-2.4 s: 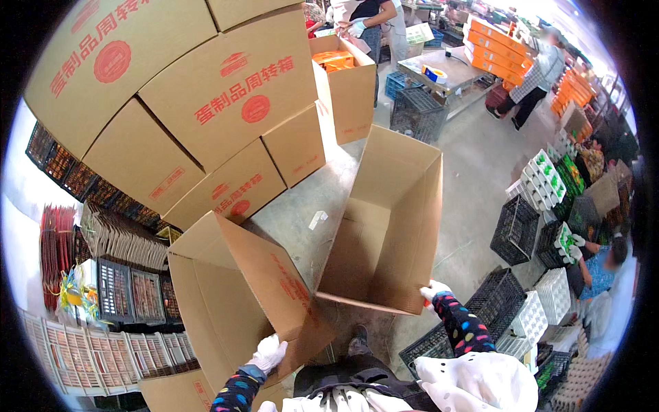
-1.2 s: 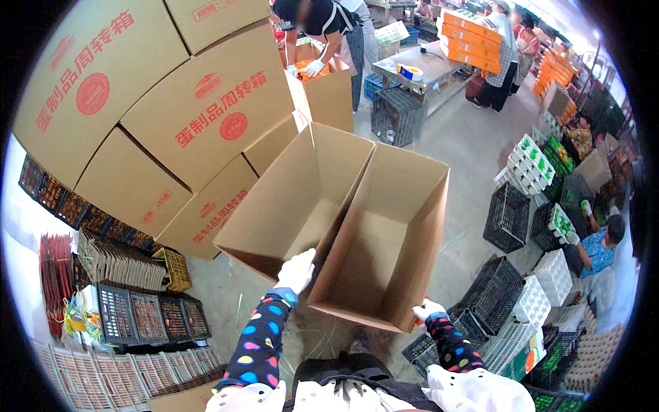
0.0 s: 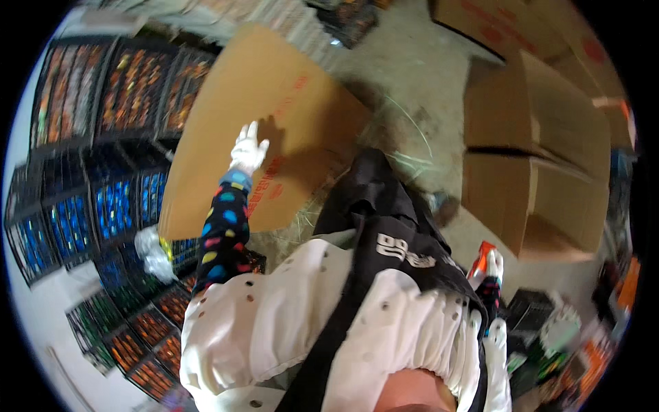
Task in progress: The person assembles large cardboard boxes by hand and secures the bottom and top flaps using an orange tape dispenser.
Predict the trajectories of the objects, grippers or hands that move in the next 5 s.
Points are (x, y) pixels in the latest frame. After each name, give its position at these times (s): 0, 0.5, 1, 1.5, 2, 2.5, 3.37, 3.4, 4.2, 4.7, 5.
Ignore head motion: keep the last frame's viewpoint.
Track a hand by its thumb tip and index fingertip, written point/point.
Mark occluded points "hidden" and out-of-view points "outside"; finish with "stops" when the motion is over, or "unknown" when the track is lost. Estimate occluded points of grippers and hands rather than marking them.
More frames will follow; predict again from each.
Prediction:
orange tape dispenser: (481, 263) (477, 281) (459, 317) (432, 275) (429, 300) (423, 298) (450, 286) (451, 287) (441, 300) (468, 266) (485, 248)
cardboard box with red print: (259, 134) (259, 134) (291, 121) (267, 109) (287, 109) (287, 109) (364, 69) (369, 63) (440, 58) (463, 87) (472, 80)
left hand: (265, 141)/(251, 122) (216, 149)/(198, 137) (214, 156)/(194, 145) (227, 175)/(221, 156) (213, 158)/(189, 145) (224, 158)/(216, 152) (319, 54)/(313, 58) (327, 44)/(321, 49) (378, 116)/(368, 103) (455, 192)/(454, 175) (457, 241)/(481, 180)
right hand: (489, 251)/(490, 248) (485, 271)/(487, 268) (463, 312)/(466, 311) (437, 271)/(441, 269) (436, 296)/(437, 294) (431, 292)/(432, 291) (454, 289)/(461, 285) (455, 288)/(461, 284) (445, 300)/(451, 297) (466, 268)/(472, 259) (483, 243)/(486, 234)

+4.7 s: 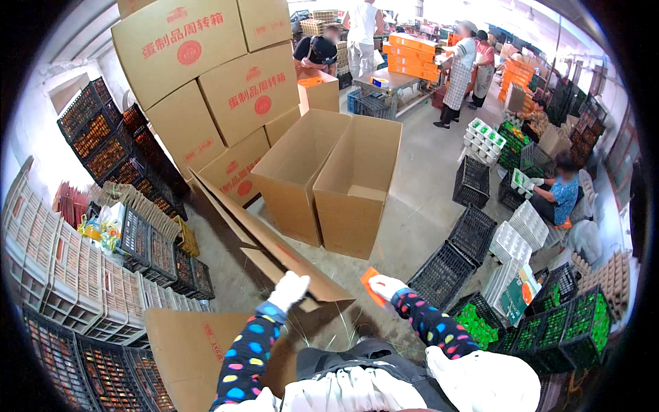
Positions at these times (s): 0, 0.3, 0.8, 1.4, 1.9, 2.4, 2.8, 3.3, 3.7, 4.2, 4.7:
orange tape dispenser: (374, 285) (353, 270) (325, 239) (362, 234) (372, 241) (383, 230) (374, 247) (380, 262) (373, 277) (369, 285) (392, 275)
cardboard box with red print: (268, 252) (267, 244) (276, 241) (304, 241) (316, 250) (328, 243) (312, 241) (319, 245) (312, 261) (308, 268) (301, 260)
left hand: (308, 282)/(302, 280) (341, 289)/(310, 264) (343, 297)/(319, 266) (358, 295)/(343, 290) (340, 268)/(331, 258) (344, 297)/(333, 291) (337, 256)/(324, 249) (303, 256)/(297, 237) (295, 267)/(301, 243) (286, 272)/(290, 257) (280, 320)/(276, 304)
right hand: (372, 287)/(372, 282) (344, 270)/(347, 268) (313, 257)/(317, 250) (357, 253)/(354, 248) (372, 260)/(372, 254) (380, 241)/(381, 239) (371, 264)/(374, 264) (366, 277)/(369, 274) (354, 293)/(359, 287) (349, 297)/(353, 292) (373, 289)/(377, 286)

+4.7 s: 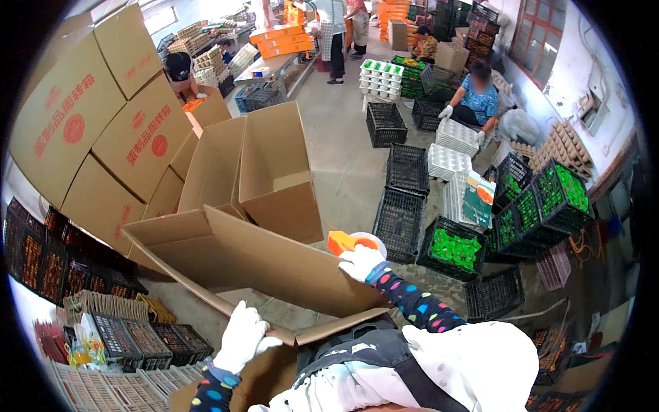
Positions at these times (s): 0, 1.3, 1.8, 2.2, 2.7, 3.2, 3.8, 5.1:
orange tape dispenser: (353, 244) (312, 195) (306, 197) (303, 195) (302, 203) (303, 206) (309, 214) (316, 248)
cardboard box with red print: (263, 276) (279, 269) (274, 264) (275, 272) (265, 288) (271, 282) (275, 285) (257, 293)
left hand: (279, 342)/(266, 330) (347, 329)/(340, 329) (388, 301)/(370, 290) (339, 300)/(324, 304) (315, 286)/(307, 286) (234, 313)/(217, 294) (243, 291)/(232, 277) (240, 325)/(233, 302)
right hand: (342, 266)/(345, 261) (305, 216)/(307, 211) (302, 218)/(303, 214) (303, 217)/(304, 213) (304, 225)/(303, 219) (302, 230)/(303, 224) (305, 247)/(307, 236) (315, 271)/(309, 263)

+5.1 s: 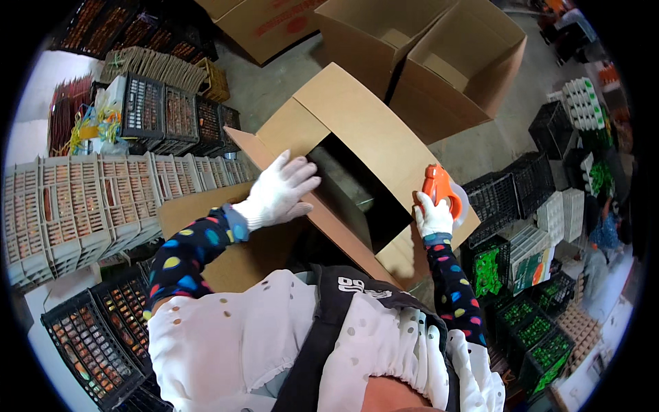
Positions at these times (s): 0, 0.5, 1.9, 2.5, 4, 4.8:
orange tape dispenser: (442, 192) (434, 187) (346, 145) (347, 139) (353, 161) (429, 243)
cardboard box with red print: (350, 180) (359, 164) (340, 157) (342, 161) (348, 162) (373, 179)
left hand: (303, 208)/(318, 178) (375, 159)/(382, 136) (304, 96)/(294, 85) (311, 102)/(309, 105) (294, 93)/(289, 106) (331, 126)/(331, 106)
right hand: (418, 208)/(421, 195) (426, 208)/(430, 187) (349, 145)/(357, 132) (350, 142)/(359, 129) (358, 159)/(369, 152) (440, 252)/(442, 233)

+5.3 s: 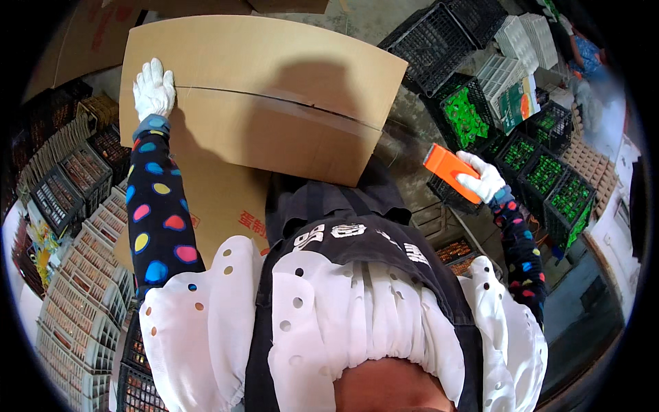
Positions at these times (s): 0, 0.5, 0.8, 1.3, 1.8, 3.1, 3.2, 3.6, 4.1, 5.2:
orange tape dispenser: (452, 172) (402, 140) (375, 121) (385, 115) (382, 132) hidden hidden hidden (423, 38) (400, 126)
cardboard box with red print: (263, 98) (257, 100) (243, 100) (255, 89) (249, 87) (77, 138) (57, 163) hidden hidden hidden
flattened cardboard box: (216, 201) (216, 201) (216, 201) (216, 201) (216, 201) (216, 201) (216, 201) (216, 201) (216, 201) (207, 214)
left hand: (169, 73)/(156, 60) (306, 103)/(301, 70) (350, 119)/(349, 88) (373, 134)/(375, 102) (203, 77)/(188, 63) unknown
right hand: (460, 179)/(460, 154) (401, 142)/(408, 124) (367, 119)/(378, 122) (374, 122)/(391, 113) (375, 132)/(392, 122) (367, 40)/(359, 22) (367, 10)/outside unknown

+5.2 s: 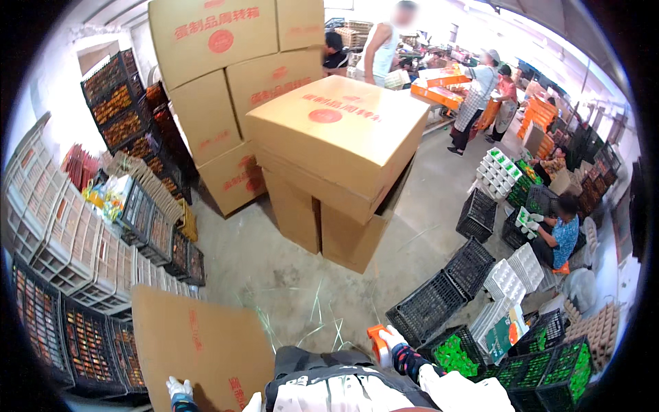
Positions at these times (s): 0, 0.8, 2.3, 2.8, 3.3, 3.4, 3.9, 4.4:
orange tape dispenser: (380, 343) (319, 359) (356, 358) (361, 347) (361, 341) (356, 334) (306, 300) (297, 293)
flattened cardboard box: (204, 350) (190, 355) (196, 309) (224, 279) (238, 254) (247, 257) (273, 293) (262, 299)
left hand: (189, 383)/(169, 377) (164, 388)/(141, 374) (159, 306)/(155, 311) (221, 296)/(229, 291) (260, 319)/(254, 292) (275, 325)/(267, 297) (331, 370)/(329, 360) (270, 323)/(265, 311)
right hand: (380, 332)/(386, 328) (317, 352)/(329, 343) (358, 351)/(367, 343) (363, 342)/(371, 334) (360, 336)/(365, 324) (359, 330)/(360, 318) (301, 308)/(309, 303) (276, 311)/(280, 302)

